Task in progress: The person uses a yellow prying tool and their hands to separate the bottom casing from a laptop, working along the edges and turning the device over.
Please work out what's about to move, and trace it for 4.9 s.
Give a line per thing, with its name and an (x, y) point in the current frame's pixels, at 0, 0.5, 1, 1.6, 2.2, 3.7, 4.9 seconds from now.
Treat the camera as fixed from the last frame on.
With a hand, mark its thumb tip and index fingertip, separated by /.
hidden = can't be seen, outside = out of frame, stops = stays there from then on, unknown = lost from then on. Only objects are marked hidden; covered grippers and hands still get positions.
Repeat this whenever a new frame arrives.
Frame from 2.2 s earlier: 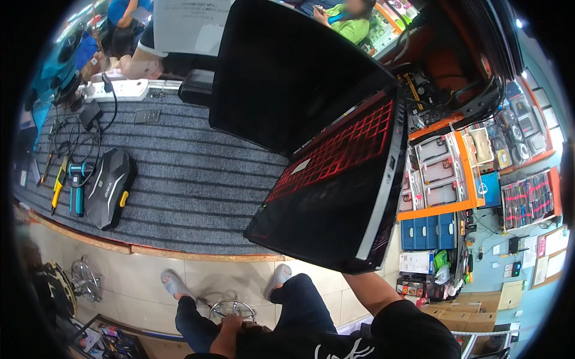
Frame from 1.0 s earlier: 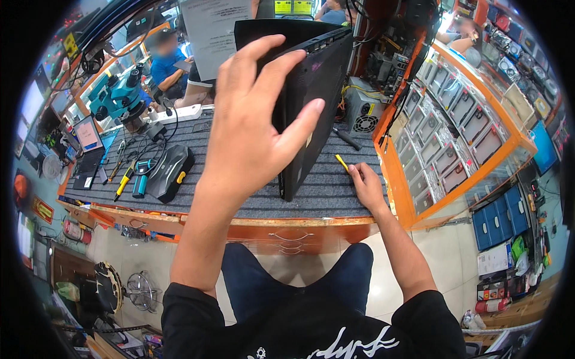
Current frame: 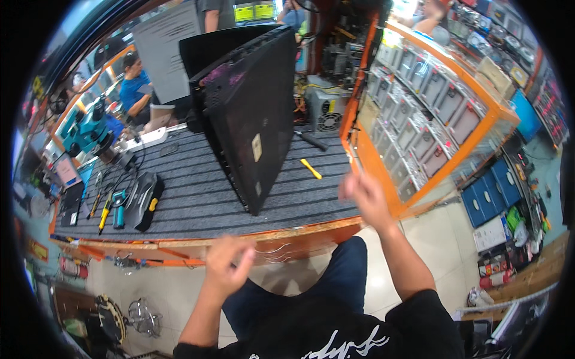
left hand: (251, 254)/(247, 248) (239, 335)/(240, 335) (262, 320)/(267, 315) (273, 306)/(279, 301) (276, 305)/(284, 301) outside outside
right hand: (346, 187)/(342, 190) (358, 332)/(359, 329) (355, 336)/(354, 327) (357, 334)/(356, 326) (357, 341)/(355, 335) (361, 329)/(357, 327) (370, 327)/(368, 326)

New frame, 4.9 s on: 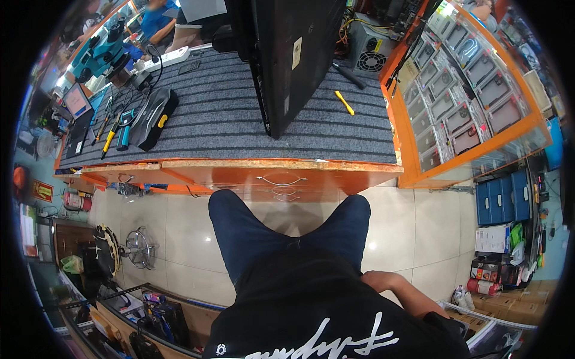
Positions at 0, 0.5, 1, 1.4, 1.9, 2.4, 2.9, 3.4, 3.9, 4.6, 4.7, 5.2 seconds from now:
black laptop with red keyboard: (287, 54) (287, 54) (287, 54) (287, 54) (287, 54) (287, 54) (262, 21) (218, 48) outside outside outside outside
left hand: (233, 305)/(234, 303) (232, 303)/(233, 300) (241, 282)/(240, 277) (246, 279)/(249, 270) (262, 262)/(265, 263) (262, 125)/(244, 92) (208, 104)/(208, 78) (129, 105)/(145, 81) (292, 22)/outside (255, 18)/outside (252, 21)/outside (242, 30)/outside
right hand: (364, 288)/(362, 287) (362, 280)/(353, 280) (350, 276)/(351, 270) (349, 261)/(347, 257) (346, 262)/(347, 257) (349, 60)/(354, 48) (315, 48)/(321, 40) (280, 137)/(317, 86) outside outside outside outside

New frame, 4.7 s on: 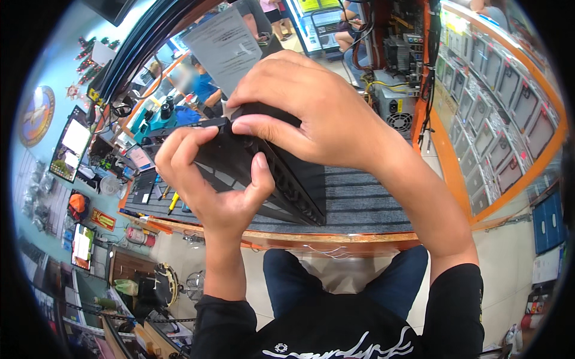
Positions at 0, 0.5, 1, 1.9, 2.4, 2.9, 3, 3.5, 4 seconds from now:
black laptop with red keyboard: (247, 163) (240, 168) (244, 170) (252, 170) (254, 171) (252, 170) (251, 170) (258, 156) (268, 151)
left hand: (256, 153)/(211, 126) (248, 167)/(203, 140) (220, 144)/(203, 145) (220, 141)/(204, 142) (213, 139)/(202, 142) (209, 148)/(202, 144) (213, 147)/(204, 145) (217, 146)/(205, 146) (244, 161)/(197, 140)
right hand: (247, 124)/(248, 102) (240, 136)/(246, 113) (239, 137)/(243, 114) (238, 135)/(248, 112) (240, 131)/(248, 112) (242, 132)/(250, 113) (242, 131)/(251, 112) (371, 150)/(378, 145) (371, 173)/(375, 167)

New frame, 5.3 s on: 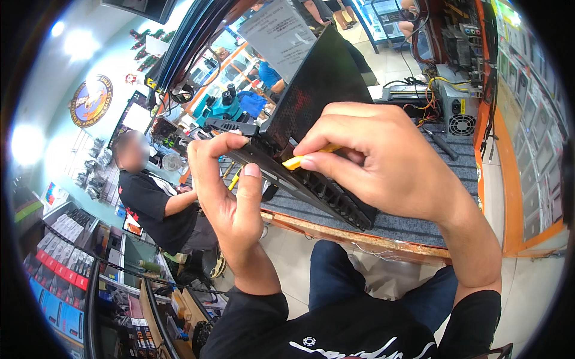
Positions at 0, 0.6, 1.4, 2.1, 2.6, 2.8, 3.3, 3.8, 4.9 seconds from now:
black laptop with red keyboard: (287, 148) (287, 150) (313, 156) (283, 158) (281, 151) (283, 151) (283, 146) (276, 147) (313, 147)
yellow plastic prying tool: (314, 154) (325, 137) (366, 130) (319, 163) (278, 172) (314, 159) (288, 165) (300, 151) (437, 191)
left hand: (254, 166)/(237, 143) (261, 169)/(238, 141) (273, 166)/(233, 139) (271, 174)/(237, 137) (267, 168)/(243, 138) (288, 175)/(245, 139) (303, 181)/(242, 144) (302, 182)/(246, 137) (284, 178)/(292, 171)
right hand: (313, 159)/(310, 153) (319, 142)/(321, 137) (339, 136)/(338, 132) (315, 166)/(314, 157) (309, 179)/(313, 170) (314, 162)/(323, 157) (314, 168)/(318, 162) (304, 151)/(314, 142) (353, 52)/(368, 59)

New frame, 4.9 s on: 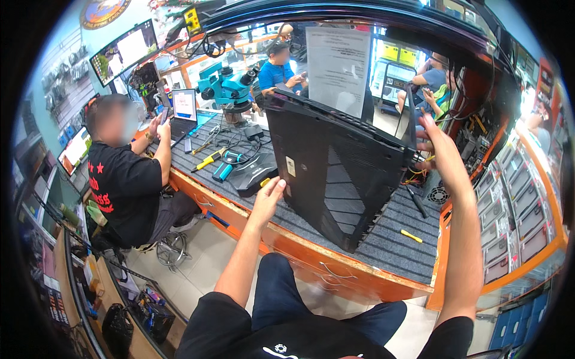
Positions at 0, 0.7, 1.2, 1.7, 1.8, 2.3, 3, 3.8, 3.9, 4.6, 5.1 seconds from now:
black laptop with red keyboard: (337, 166) (354, 162) (371, 171) (377, 167) (377, 165) (347, 167) (363, 168) stops
left hand: (282, 181)/(286, 178) (288, 218)/(280, 200) (292, 237)/(288, 223) (302, 244)/(299, 231) (299, 242)/(295, 229) (268, 168)/(266, 131) (301, 150)/(296, 129) (293, 151)/(287, 145) (293, 151)/(286, 146) (295, 145)/(286, 137) (312, 148)/(305, 122)
right hand: (426, 121)/(417, 126) (383, 93)/(381, 88) (374, 90)/(368, 75) (367, 73)/(363, 64) (332, 98)/(331, 77) (297, 185)/(304, 148) (338, 191)/(323, 163) (342, 196)/(323, 163) stops

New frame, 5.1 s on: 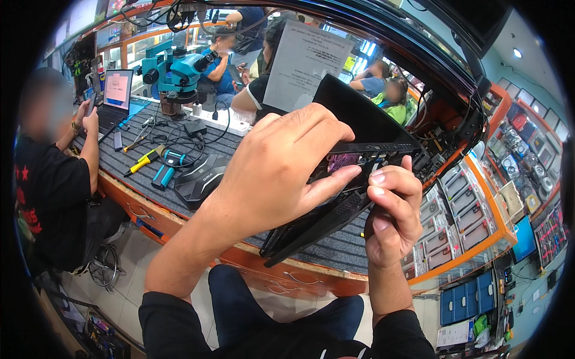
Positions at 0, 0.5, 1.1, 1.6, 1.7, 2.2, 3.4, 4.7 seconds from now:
black laptop with red keyboard: (343, 180) (341, 179) (336, 175) (337, 174) (346, 172) (369, 197) (267, 150) (329, 183)
left hand: (340, 170)/(343, 142) (340, 175)/(340, 140) (272, 195)/(270, 160) (252, 260)/(270, 271) (252, 255)/(284, 270) (258, 245)/(302, 252) (234, 224)/(229, 189) (355, 215)/(390, 139)
right hand: (380, 222)/(365, 191) (379, 223)/(364, 190) (372, 203)/(364, 168) (383, 92)/(383, 85) (372, 95)/(378, 93) (413, 132)/(413, 140) (330, 201)/(327, 194) (331, 244)/(338, 193)

